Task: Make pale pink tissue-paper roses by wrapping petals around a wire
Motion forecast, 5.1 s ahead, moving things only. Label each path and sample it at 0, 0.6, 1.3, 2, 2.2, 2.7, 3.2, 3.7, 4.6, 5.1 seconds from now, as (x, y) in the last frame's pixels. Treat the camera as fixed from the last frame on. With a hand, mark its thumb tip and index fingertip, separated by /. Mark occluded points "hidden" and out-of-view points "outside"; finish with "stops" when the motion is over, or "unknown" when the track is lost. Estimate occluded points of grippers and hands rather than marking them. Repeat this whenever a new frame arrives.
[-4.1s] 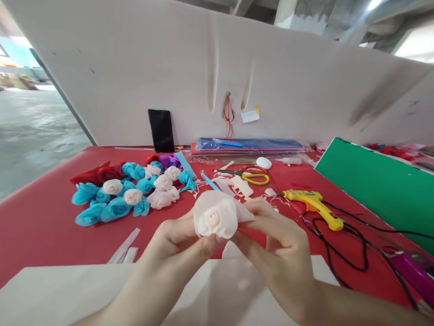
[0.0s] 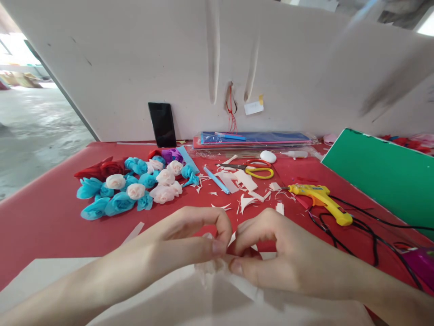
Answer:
pale pink tissue-paper rose on a wire stem: (210, 264) (217, 229) (225, 206) (224, 207) (224, 205) (223, 203) (213, 226) (204, 239) (225, 282) (222, 267)
left hand: (226, 240)/(215, 256) (207, 189)/(232, 219) (232, 228)/(236, 240) (236, 232)/(236, 251) (234, 232)/(231, 253) (235, 225)/(231, 237) (248, 251)/(240, 256) (249, 253)/(220, 262) (224, 311)/(204, 315) (234, 307)/(231, 289)
right hand: (226, 267)/(224, 282) (228, 243)/(224, 268) (229, 220)/(219, 243) (228, 226)/(210, 257) (232, 231)/(208, 258) (225, 235)/(207, 255) (223, 254)/(194, 284) (213, 265)/(177, 277) (227, 291)/(231, 298) (225, 282)/(227, 290)

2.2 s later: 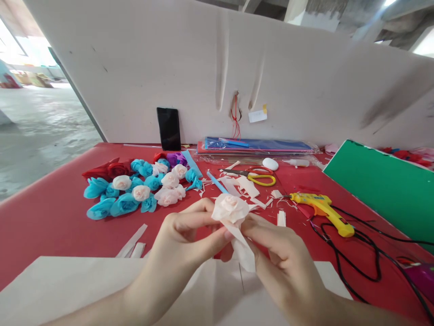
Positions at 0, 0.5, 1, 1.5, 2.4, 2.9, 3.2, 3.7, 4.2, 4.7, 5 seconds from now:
pale pink tissue-paper rose on a wire stem: (230, 211) (229, 209) (220, 230) (212, 243) (231, 287) (229, 271) (232, 225) (227, 210) (214, 196) (214, 197) (216, 199)
left hand: (239, 238)/(237, 258) (240, 231)/(236, 243) (256, 256)/(246, 261) (255, 259)/(227, 266) (229, 316)/(212, 318) (240, 312)/(238, 293) (241, 255)/(237, 248) (239, 225)/(237, 254) (224, 209)/(223, 228) (223, 210)/(223, 230) (227, 214)/(217, 241)
right hand: (237, 237)/(214, 262) (230, 240)/(212, 259) (230, 258)/(202, 286) (220, 269)/(186, 278) (233, 296)/(236, 303) (232, 286)/(233, 295) (237, 243)/(229, 266) (230, 231)/(219, 240) (222, 246)/(236, 243) (225, 240)/(233, 249) (227, 239)/(235, 247)

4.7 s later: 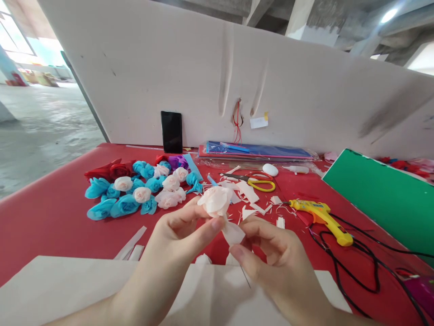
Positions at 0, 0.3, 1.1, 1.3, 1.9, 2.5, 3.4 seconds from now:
pale pink tissue-paper rose on a wire stem: (216, 202) (217, 204) (227, 216) (230, 220) (231, 226) (227, 217) (231, 226)
left hand: (225, 215)/(224, 235) (228, 219)/(217, 246) (237, 227)/(235, 264) (240, 234)/(246, 283) (244, 244)/(234, 283) (235, 229)/(231, 264) (245, 252)/(246, 294)
right hand: (225, 245)/(233, 255) (227, 244)/(235, 252) (232, 229)/(235, 250) (235, 232)/(244, 261) (240, 232)/(225, 265) (238, 234)/(224, 251) (244, 257)/(243, 290)

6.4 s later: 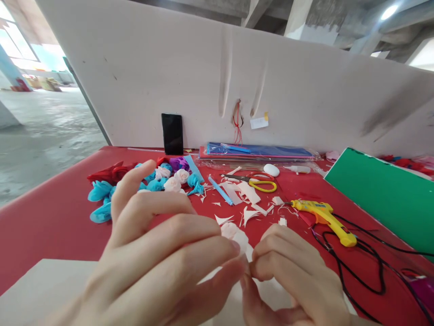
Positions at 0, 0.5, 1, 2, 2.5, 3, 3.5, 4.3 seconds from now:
pale pink tissue-paper rose on a wire stem: (234, 237) (233, 235) (238, 233) (233, 243) (235, 302) (228, 289) (226, 271) (240, 296)
right hand: (253, 258)/(260, 295) (255, 254)/(262, 289) (257, 251)/(268, 290) (257, 256)/(254, 281) (249, 279)/(248, 288) (244, 274)/(248, 287) (244, 260)/(250, 274) (244, 268)/(256, 285)

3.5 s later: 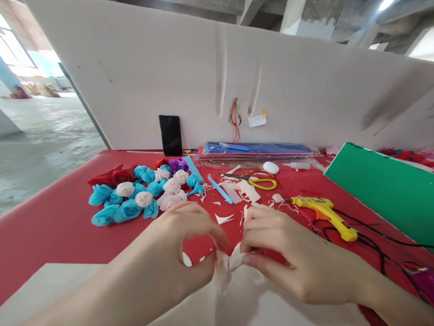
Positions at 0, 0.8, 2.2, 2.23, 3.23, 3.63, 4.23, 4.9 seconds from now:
pale pink tissue-paper rose on a wire stem: (225, 269) (239, 294) (253, 313) (253, 312) (258, 282) (265, 288) (267, 284) (265, 306)
left hand: (212, 249)/(227, 266) (220, 265)/(237, 271) (250, 259)/(246, 283) (249, 259)/(246, 285) (249, 243)/(244, 265) (243, 250)/(247, 267) (252, 240)/(255, 266) (257, 259)/(247, 294)
right hand: (244, 258)/(250, 272) (243, 266)/(256, 283) (248, 284)/(262, 294) (249, 285)/(262, 294) (260, 267)/(265, 280) (262, 271)/(271, 279) unknown

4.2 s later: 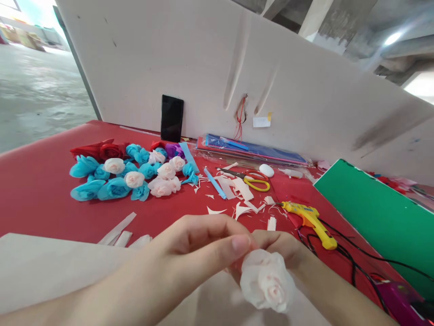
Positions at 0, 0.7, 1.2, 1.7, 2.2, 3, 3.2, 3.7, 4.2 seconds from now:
pale pink tissue-paper rose on a wire stem: (268, 282) (257, 303) (260, 298) (254, 295) (260, 298) (262, 294) (259, 285) (252, 278) (251, 228)
left hand: (257, 236)/(255, 262) (257, 255)/(242, 290) (254, 254)/(250, 271) (246, 264)/(248, 283) (267, 322)/(246, 299) (254, 267)/(257, 238) (240, 232)/(251, 244) (257, 277)/(251, 279) (216, 200)/(227, 199)

